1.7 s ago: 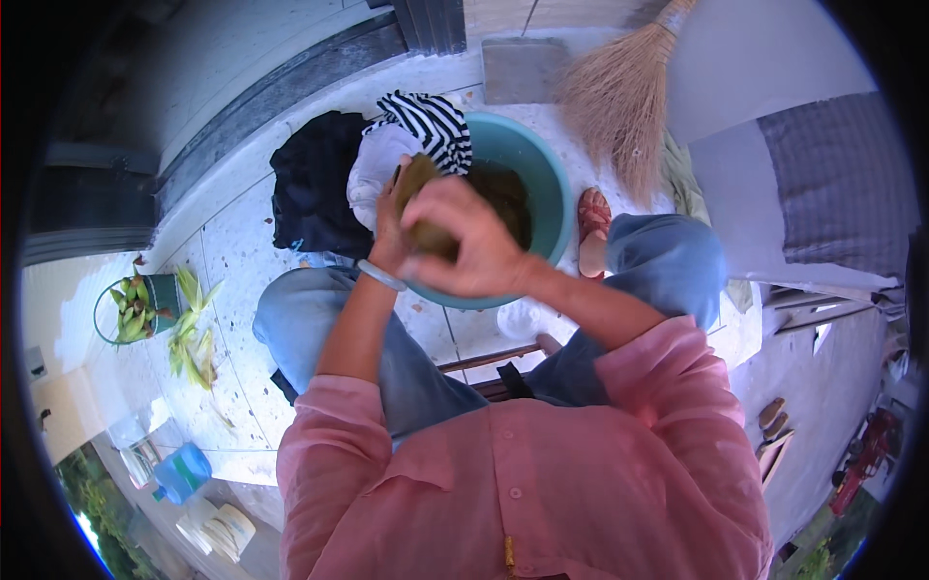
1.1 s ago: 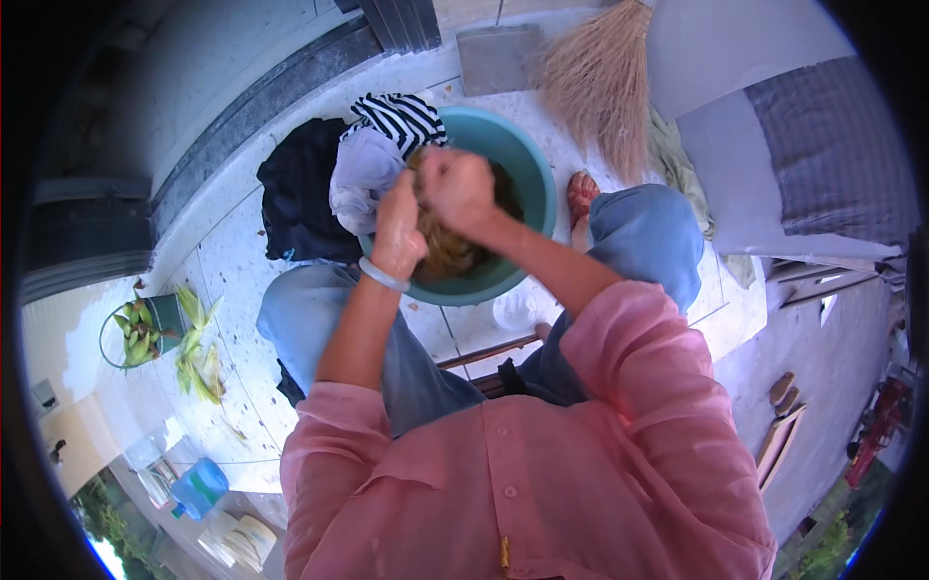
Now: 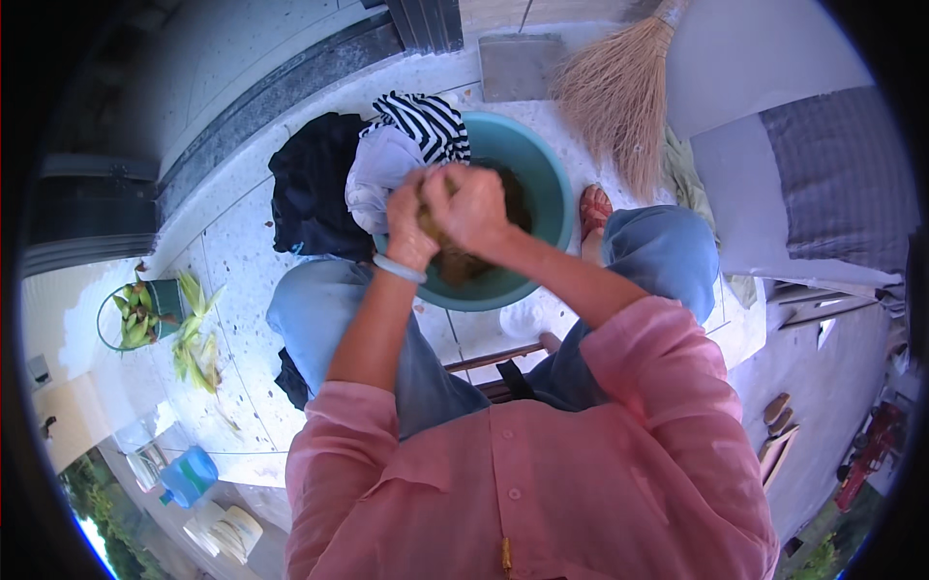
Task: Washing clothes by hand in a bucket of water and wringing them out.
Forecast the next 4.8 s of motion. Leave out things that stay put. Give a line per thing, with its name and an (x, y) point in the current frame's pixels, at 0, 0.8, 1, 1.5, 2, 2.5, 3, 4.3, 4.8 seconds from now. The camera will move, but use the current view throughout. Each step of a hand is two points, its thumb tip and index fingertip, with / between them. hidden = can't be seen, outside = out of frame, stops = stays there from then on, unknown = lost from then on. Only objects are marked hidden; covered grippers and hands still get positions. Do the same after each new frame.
olive-brown garment: (459, 249) (467, 232) (448, 219) (433, 233) (414, 234) (454, 250) (421, 272) (423, 281) (427, 249)
left hand: (427, 175)/(439, 174) (454, 195)/(429, 194) (425, 178)/(411, 182) (401, 210)/(402, 205) (320, 282)/(311, 194) (303, 301)/(308, 277) (299, 362)/(319, 344) (318, 379)/(332, 367) (335, 290)/(331, 264)
right hand: (428, 177)/(442, 190) (460, 205)/(449, 177) (490, 236)/(482, 201) (498, 218)/(488, 206) (512, 202)/(509, 188) (526, 198)/(514, 196) (500, 252)/(493, 252) (515, 250)/(510, 245) (511, 275)/(525, 286)

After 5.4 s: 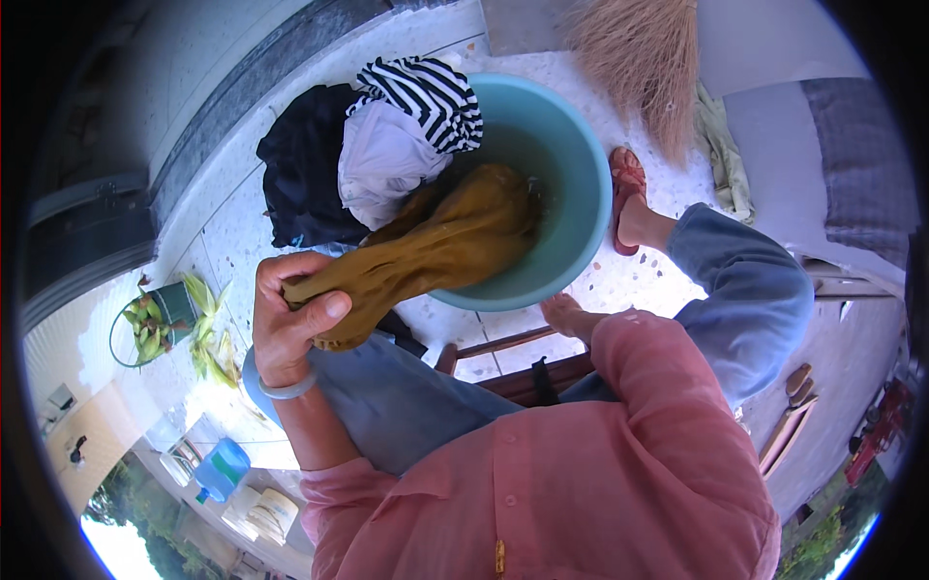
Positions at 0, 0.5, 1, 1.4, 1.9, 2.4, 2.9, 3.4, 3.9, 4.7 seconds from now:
olive-brown garment: (428, 246) (412, 247) (396, 270) (401, 296) (385, 238) (436, 225) (496, 243) (481, 248) (484, 208) (465, 212)
left hand: (344, 302)/(343, 274) (334, 245)/(336, 227) (358, 267)/(357, 246) (380, 349)/(369, 327) (299, 195)/(333, 168) (399, 196)/(403, 185) (448, 167)/(467, 179) (434, 165)/(453, 172) (489, 235)/(491, 213) (417, 194)/(423, 196)
right hand: (549, 315)/(542, 301) (533, 312)/(540, 301) (406, 242)/(410, 235) (400, 219)/(394, 220) (432, 186)/(411, 173) (473, 228)/(466, 192) (457, 169)/(470, 183) (436, 166)/(456, 182) (474, 98)/(486, 129) (366, 260)/(399, 262)

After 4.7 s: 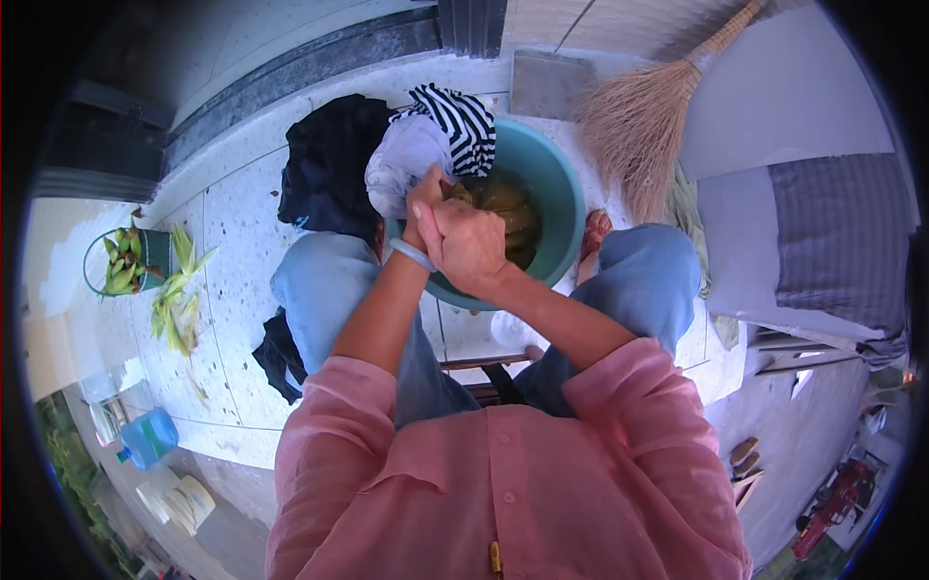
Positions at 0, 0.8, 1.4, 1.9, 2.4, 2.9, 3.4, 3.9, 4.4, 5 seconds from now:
olive-brown garment: (498, 212) (510, 231) (472, 215) (515, 214) (510, 243) (491, 199) (528, 248) (507, 243) (482, 236) (476, 216)
left hand: (459, 190)/(462, 196) (513, 201)/(487, 185) (448, 192)/(450, 173) (471, 176)/(473, 187) (515, 190)/(523, 197) (464, 140)/(459, 138) (516, 193)/(528, 202) (508, 186)/(514, 204) (493, 234)/(475, 206) (441, 157)/(448, 167)
right hand: (419, 211)/(438, 228) (511, 153)/(515, 173) (530, 228)/(526, 201) (456, 218)/(469, 216) (520, 140)/(523, 166) (522, 223)/(519, 193) (526, 162)/(533, 180) (519, 156)/(523, 173) (495, 229)/(490, 196) (497, 202)/(496, 181)

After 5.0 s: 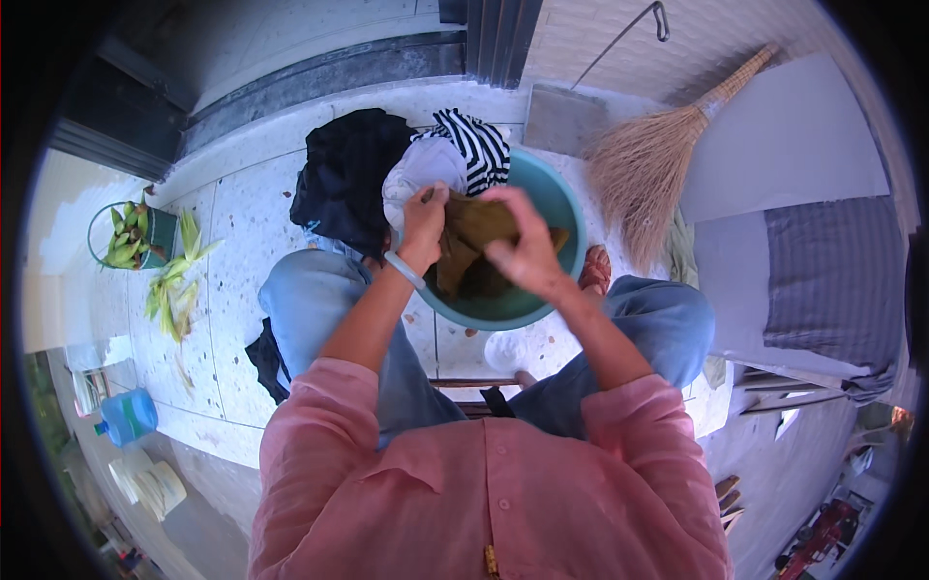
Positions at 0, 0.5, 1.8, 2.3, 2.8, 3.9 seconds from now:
olive-brown garment: (472, 239) (506, 249) (510, 252) (492, 238) (507, 258) (483, 244)
left hand: (443, 179)/(449, 191) (461, 193)/(463, 207) (502, 255)/(476, 237) (483, 196)/(486, 194) (497, 202)/(509, 215) (467, 190)/(471, 201)
right hand: (494, 227)/(494, 208) (445, 238)/(452, 247) (533, 245)/(541, 231) (527, 250)/(528, 224) (520, 194)/(520, 213) (506, 215)/(508, 196)

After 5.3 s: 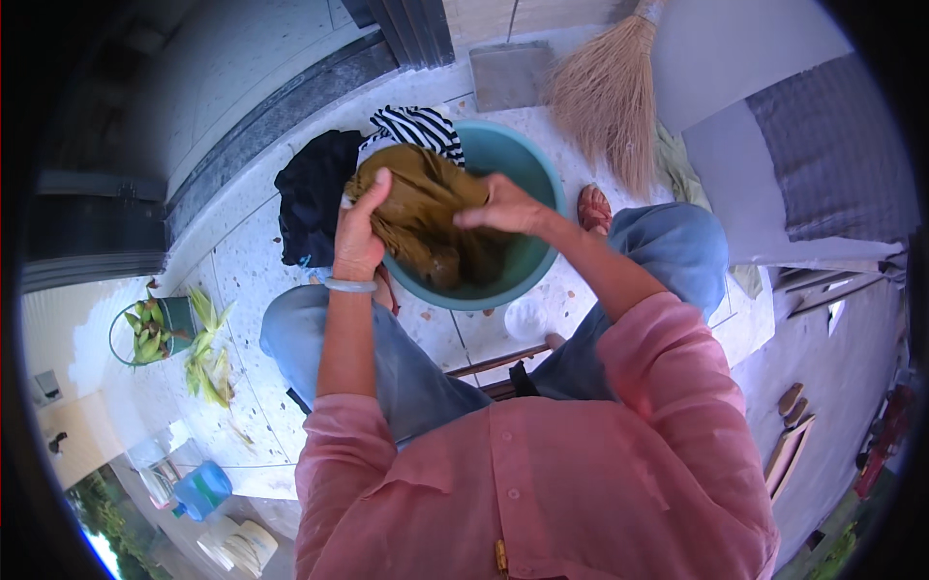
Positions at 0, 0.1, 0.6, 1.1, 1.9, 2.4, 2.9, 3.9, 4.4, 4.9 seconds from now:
olive-brown garment: (433, 215) (444, 198) (457, 239) (457, 229) (441, 215) (473, 227) (482, 221) (442, 224) (481, 245) (469, 243)
left hand: (384, 175)/(394, 164) (390, 173)/(395, 168) (419, 187)/(444, 186) (423, 187)/(447, 189) (381, 175)/(400, 177) (454, 204)/(462, 212) (503, 233)/(487, 202) (404, 201)/(407, 195) (449, 195)/(464, 201) (431, 171)/(441, 187)
right hand: (463, 227)/(453, 200) (482, 162)/(472, 152) (421, 186)/(446, 191) (439, 153)/(463, 162) (465, 206)/(459, 177) (460, 161)/(474, 168) (453, 198)/(476, 164) (500, 200)/(484, 183) (450, 174)/(466, 195) (446, 156)/(458, 180)

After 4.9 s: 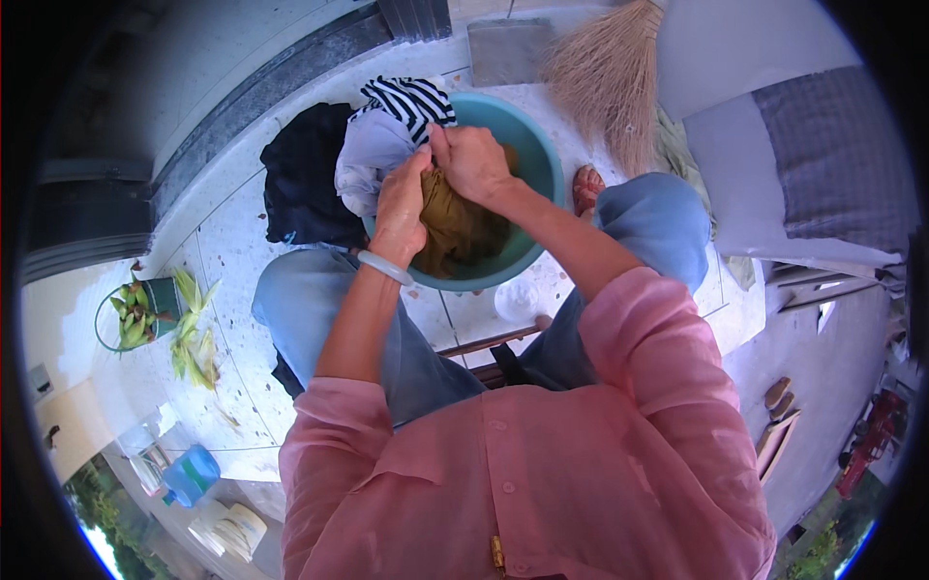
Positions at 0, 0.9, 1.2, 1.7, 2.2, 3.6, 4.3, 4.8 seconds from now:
olive-brown garment: (457, 220) (448, 164) (474, 177) (472, 201) (470, 188) (446, 185) (438, 188) (465, 190)
left hand: (418, 143)/(429, 160) (460, 222)/(443, 227) (460, 216)/(455, 233) (445, 198)/(451, 185) (434, 203)/(434, 188) (423, 166)/(441, 144) (397, 154)/(390, 129) (460, 200)/(437, 156)
right hand: (435, 128)/(447, 153) (469, 29)/(466, 74) (479, 96)/(489, 98) (471, 207)/(471, 188) (493, 155)/(486, 125) (454, 157)/(457, 137) (476, 157)/(477, 126) (439, 144)/(436, 139)

